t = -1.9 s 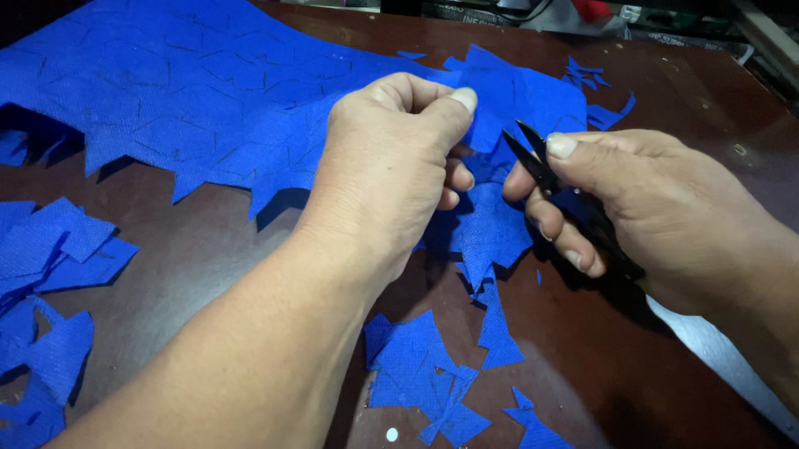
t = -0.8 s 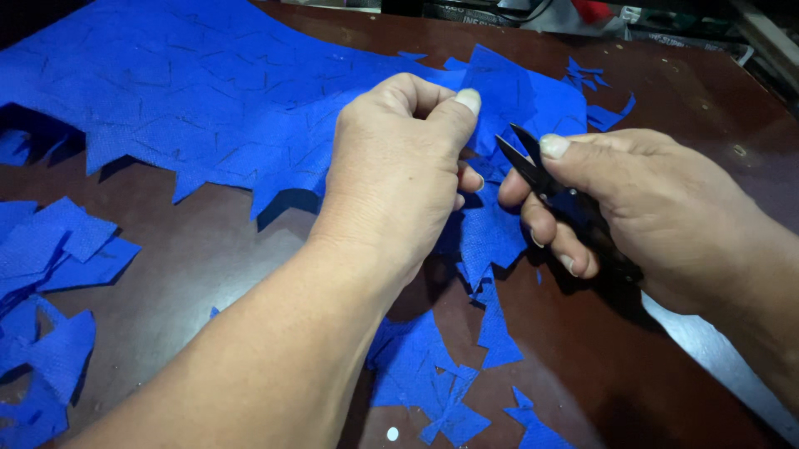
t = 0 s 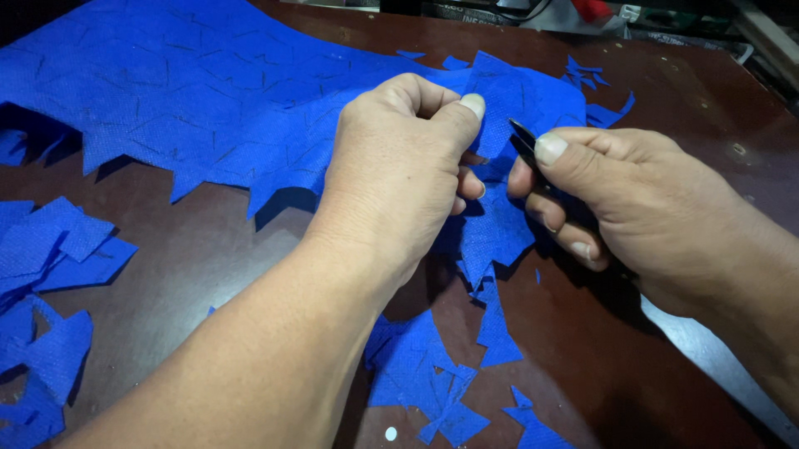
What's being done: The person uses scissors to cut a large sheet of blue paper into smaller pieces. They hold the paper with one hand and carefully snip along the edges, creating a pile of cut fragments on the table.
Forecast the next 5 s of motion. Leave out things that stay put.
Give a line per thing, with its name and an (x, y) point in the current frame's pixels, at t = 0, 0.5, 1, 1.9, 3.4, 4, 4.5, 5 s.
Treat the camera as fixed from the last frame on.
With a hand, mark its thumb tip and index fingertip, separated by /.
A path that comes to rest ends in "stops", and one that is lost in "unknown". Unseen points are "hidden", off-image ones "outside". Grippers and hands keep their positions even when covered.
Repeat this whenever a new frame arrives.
black thread snips: (564, 197) (565, 198) (565, 200) (567, 202) (570, 204) (573, 207) (587, 197) (557, 209)
left hand: (477, 96)/(471, 123) (477, 98)/(470, 123) (476, 97)/(470, 124) (479, 96)/(473, 123) (491, 112)/(488, 117) (498, 129)/(493, 135) (485, 126)/(478, 117) (495, 113)/(485, 122)
right hand: (538, 133)/(517, 194) (538, 136)/(516, 197) (533, 138)/(519, 197) (536, 138)/(522, 196) (542, 138)/(520, 198) (544, 144)/(520, 196) (577, 116)/(523, 148) (543, 137)/(507, 174)

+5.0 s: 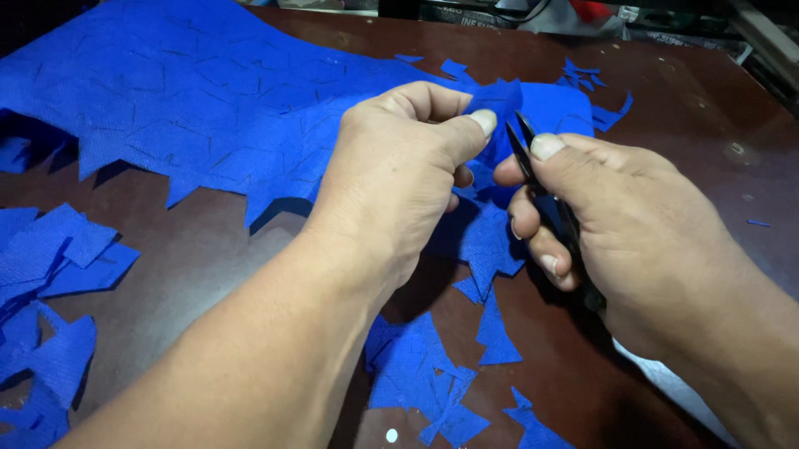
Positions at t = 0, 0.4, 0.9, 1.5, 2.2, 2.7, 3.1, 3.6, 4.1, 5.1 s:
black thread snips: (553, 210) (553, 207) (552, 211) (551, 213) (550, 214) (553, 214) (552, 213) (557, 214) (557, 213) (631, 111)
left hand: (490, 116)/(481, 124) (478, 134)/(483, 117) (492, 120)/(483, 133) (501, 122)/(481, 147) (503, 119)/(486, 147) (508, 117)/(488, 146) (508, 114)/(485, 144) (509, 116)/(490, 146) (510, 115)/(487, 145) (481, 142)/(519, 124)
right hand: (538, 138)/(504, 175) (538, 137)/(506, 179) (532, 141)/(506, 185) (530, 142)/(528, 191) (530, 144)/(533, 193) (533, 139)/(538, 197) (532, 144)/(536, 200) (537, 142)/(538, 199) (538, 140)/(535, 198) (567, 106)/(583, 84)

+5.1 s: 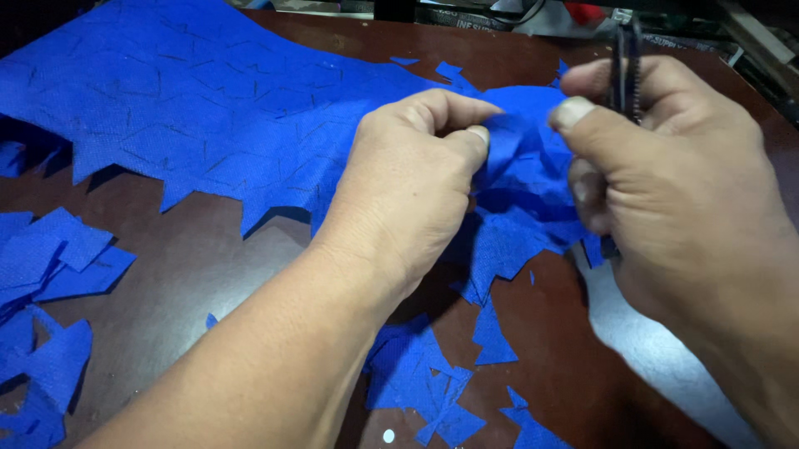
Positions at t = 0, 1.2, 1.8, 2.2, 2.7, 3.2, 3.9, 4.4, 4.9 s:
black thread snips: (623, 112) (564, 216) (564, 212) (558, 214) (557, 210) (559, 211) (562, 210) (584, 198) (574, 203)
left hand: (476, 143)/(513, 126) (470, 105)/(470, 126) (478, 106)/(461, 139) (488, 111)/(464, 143) (495, 113)/(463, 148) (501, 117)/(470, 149) (497, 137)/(486, 138) (478, 142)/(493, 121) (490, 115)/(469, 141)
right hand: (560, 108)/(575, 86) (542, 152)/(499, 195) (544, 141)/(502, 188) (529, 143)/(504, 182) (533, 138)/(510, 178) (530, 142)/(543, 190) (538, 138)/(530, 183) (601, 107)/(539, 154) (576, 132)/(517, 163)

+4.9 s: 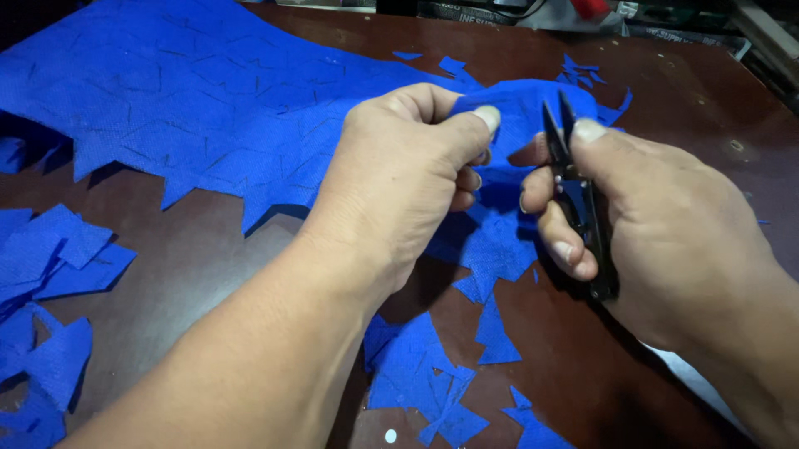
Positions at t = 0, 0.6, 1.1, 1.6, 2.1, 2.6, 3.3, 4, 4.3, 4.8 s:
black thread snips: (579, 200) (561, 210) (563, 209) (562, 213) (561, 211) (597, 174) (568, 212) stops
left hand: (494, 110)/(473, 137) (490, 106)/(468, 136) (496, 119)/(471, 142) (501, 123)/(474, 149) (505, 129)/(483, 153) (534, 119)/(506, 132) (483, 122)/(458, 133) (489, 129)/(465, 138) (497, 122)/(464, 145) (514, 130)/(483, 161)
right hand: (582, 128)/(521, 159) (540, 142)/(513, 179) (546, 139)/(520, 180) (542, 140)/(523, 182) (537, 141)/(547, 193) (541, 133)/(556, 136) (554, 146)/(532, 190) (544, 145)/(519, 187) (543, 149)/(522, 189) (543, 147)/(549, 203)

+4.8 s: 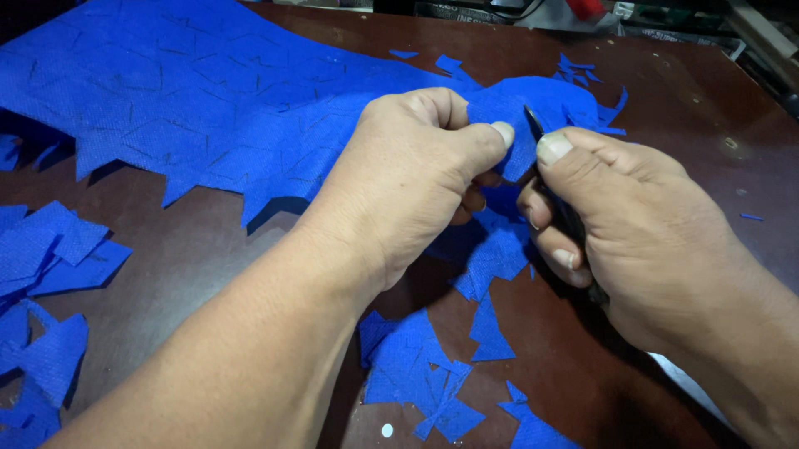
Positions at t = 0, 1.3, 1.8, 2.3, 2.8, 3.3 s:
black thread snips: (563, 210) (586, 195) (584, 205) (585, 207) (583, 205) (578, 209)
small blue cut-out piece: hidden (450, 84) (446, 75) (435, 70) (434, 97) (489, 100)
left hand: (510, 126)/(479, 157) (459, 105)/(442, 94) (412, 38)/(416, 79) (382, 25)/(412, 69) (436, 75)/(422, 93) (500, 97)/(513, 88)
right hand: (539, 143)/(545, 198) (595, 116)/(534, 150) (586, 132)/(548, 109) (593, 130)/(569, 125) (580, 148)/(562, 132) (569, 155)/(551, 134)

